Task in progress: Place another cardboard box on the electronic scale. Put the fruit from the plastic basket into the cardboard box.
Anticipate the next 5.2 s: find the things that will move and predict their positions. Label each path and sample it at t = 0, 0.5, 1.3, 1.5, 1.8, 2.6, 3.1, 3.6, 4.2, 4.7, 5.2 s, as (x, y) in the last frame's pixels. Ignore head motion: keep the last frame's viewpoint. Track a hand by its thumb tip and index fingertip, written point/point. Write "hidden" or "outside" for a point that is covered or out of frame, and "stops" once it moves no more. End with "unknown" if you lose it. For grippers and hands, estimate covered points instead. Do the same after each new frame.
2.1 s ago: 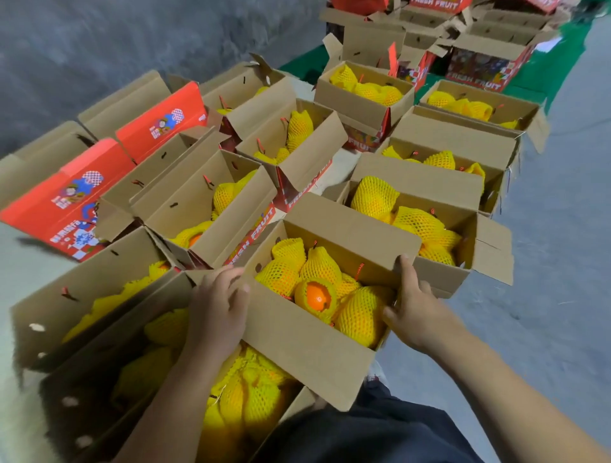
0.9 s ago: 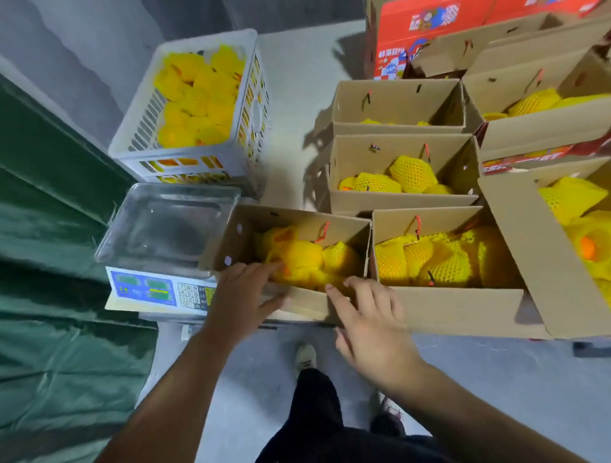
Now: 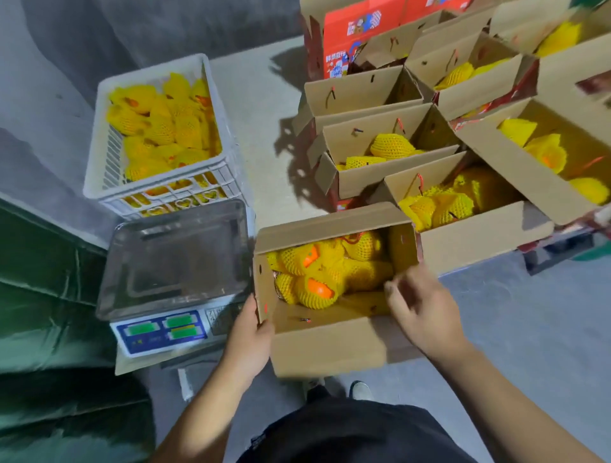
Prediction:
open cardboard fruit box: (334, 286) (332, 290) (208, 233) (175, 242) (188, 241) (218, 265) stops
left hand: (272, 318)/(277, 285) (260, 311)/(266, 312) (65, 269)/(81, 273) (27, 263)/(37, 272) (35, 242)/(60, 241) (11, 341)/(26, 322) outside outside (137, 147)/(143, 145) (167, 174)/(163, 162) (170, 189)/(162, 166)
right hand: (386, 286)/(395, 289) (419, 283)/(403, 260) (270, 207)/(244, 204) (183, 218)/(176, 218) (148, 211)/(163, 207) (107, 337)/(90, 318) (88, 332)/(67, 314) (51, 249)/(32, 227) (160, 153)/(165, 141) (172, 170)/(188, 153) (175, 178)/(185, 152)

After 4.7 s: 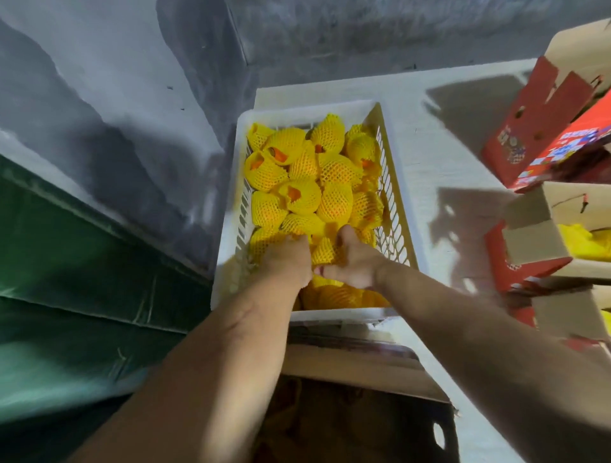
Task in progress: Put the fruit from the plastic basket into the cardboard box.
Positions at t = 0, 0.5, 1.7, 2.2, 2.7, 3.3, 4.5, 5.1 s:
orange in yellow foam net: hidden (276, 253) (283, 250) (312, 189) (257, 326) (332, 431) stops
orange in yellow foam net: (336, 296) (336, 296) (327, 287) (353, 253) outside outside outside outside
orange in yellow foam net: hidden (329, 257) (327, 247) (359, 200) (399, 354) outside outside (386, 435)
left hand: (307, 270)/(300, 244) (304, 287)/(295, 246) (308, 263)/(286, 233) (343, 199)/(306, 175) outside/(237, 357) unknown
right hand: (318, 271)/(336, 242) (319, 283)/(328, 234) (311, 266)/(333, 235) (341, 210)/(321, 222) outside/(346, 443) outside outside outside

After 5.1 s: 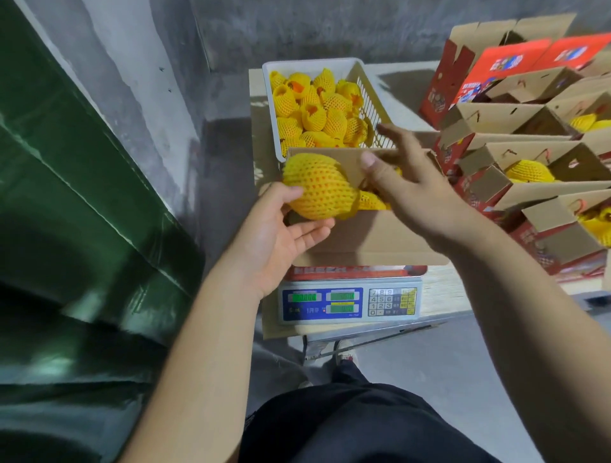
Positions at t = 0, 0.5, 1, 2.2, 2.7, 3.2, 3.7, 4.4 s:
orange in yellow foam net: (320, 186) (339, 194) (317, 191) (314, 197) stops
orange in yellow foam net: hidden hidden hidden hidden hidden hidden (336, 139) (333, 155)
left hand: (305, 187)/(308, 180) (324, 185)/(310, 174) (294, 196)/(295, 198) (296, 208)/(297, 194) (297, 195)/(301, 182) (343, 118)/(350, 112) (326, 123)/(318, 97) (328, 130)/(313, 112)
right hand: (360, 158)/(371, 129) (327, 185)/(327, 167) (296, 226)/(306, 175) (301, 223)/(291, 185) (305, 205)/(293, 181) (353, 130)/(344, 115) (349, 138)/(339, 108) (340, 138)/(331, 122)

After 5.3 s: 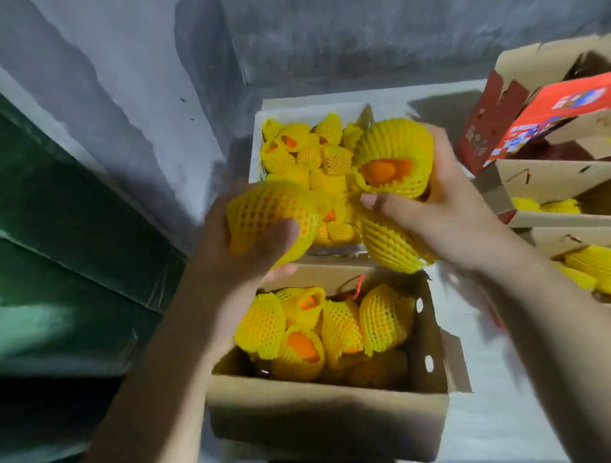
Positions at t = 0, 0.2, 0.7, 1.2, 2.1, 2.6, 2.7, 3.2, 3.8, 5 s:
orange in yellow foam net: (274, 221) (271, 295) (303, 298) (332, 301) stops
orange in yellow foam net: (393, 158) (414, 238) (291, 344) (190, 370) (210, 377) (200, 392) (206, 396) (247, 320) (285, 325) (285, 325)
orange in yellow foam net: (393, 239) (401, 324) (325, 440) (310, 417) (301, 410) (278, 426) (284, 420) (334, 380) (338, 374) (393, 310)
left hand: (300, 232)/(271, 185) (280, 309)/(264, 262) outside/(244, 309) (129, 460)/(156, 355) outside/(159, 403) (115, 462)/(166, 402) outside/(174, 404) (193, 377)/(198, 332) outside/(276, 396) (241, 437)/(246, 427)
right hand: (368, 197)/(391, 138) (375, 281)/(410, 218) (252, 421)/(288, 314) (255, 410)/(274, 360) (279, 451)/(254, 417) outside/(236, 434) outside/(245, 422) (315, 424)/(317, 393) (308, 450)/(304, 406) (342, 389)/(407, 287)

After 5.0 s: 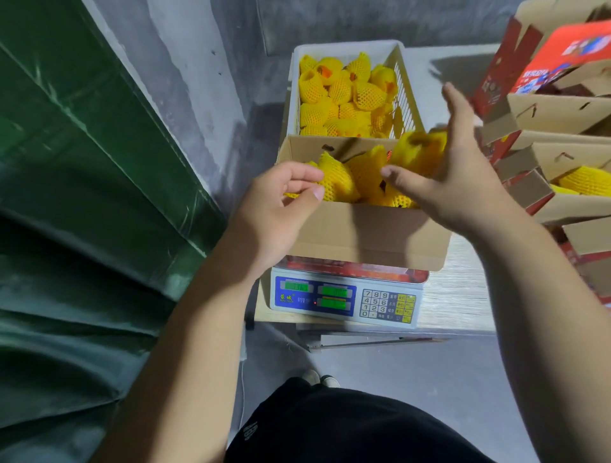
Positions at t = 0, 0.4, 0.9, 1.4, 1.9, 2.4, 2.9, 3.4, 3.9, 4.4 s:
orange in yellow foam net: (417, 164) (400, 198) stops
orange in yellow foam net: hidden hidden hidden hidden (341, 125) (341, 125) (338, 121) (342, 62) (275, 151) (255, 194)
left hand: (319, 189)/(325, 178) (311, 202)/(317, 191) (305, 208)/(313, 198) (309, 175)/(317, 164) (328, 110)/(337, 105) (337, 112)/(340, 114) (341, 118)/(339, 114) (318, 18)/(321, 39) (270, 102)/(289, 120) (232, 117)/(254, 150)
right hand: (387, 167)/(437, 97) (354, 207)/(356, 175) (333, 214)/(326, 185) (333, 189)/(326, 162) (371, 90)/(366, 78) (341, 137)/(341, 110) (334, 137)/(331, 111) (331, 39)/(330, 41) (279, 115)/(287, 124) (275, 148)/(271, 158)

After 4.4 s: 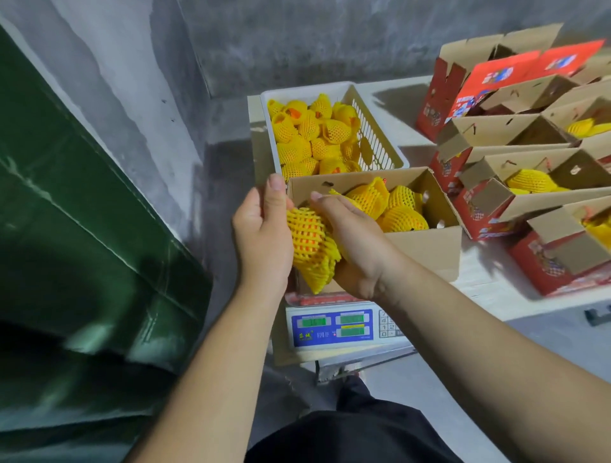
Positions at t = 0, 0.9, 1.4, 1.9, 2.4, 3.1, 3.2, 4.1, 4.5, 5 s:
open cardboard fruit box: (377, 229) (377, 229) (377, 229) (377, 229) (377, 229) (377, 229) (377, 229) (377, 229) (377, 229) (361, 240)
orange in yellow foam net: (311, 243) (366, 204) (401, 203) (401, 203) (401, 203) (378, 205) (379, 206) (392, 194) stops
left hand: (270, 173)/(294, 200) (327, 208)/(325, 198) (310, 226)/(316, 219) (312, 232)/(317, 236) (312, 232)/(317, 230) (306, 234)/(315, 229) (306, 237)/(314, 231) (306, 235)/(313, 229) (306, 218)/(306, 199) (300, 222)/(309, 197)
right hand: (309, 195)/(299, 204) (371, 165)/(365, 169) (355, 219)/(348, 192) (324, 244)/(314, 222) (328, 240)/(317, 218) (362, 228)/(379, 191) (361, 230)/(381, 188) (319, 230)/(316, 193) (360, 209)/(357, 184) (427, 199)/(430, 175)

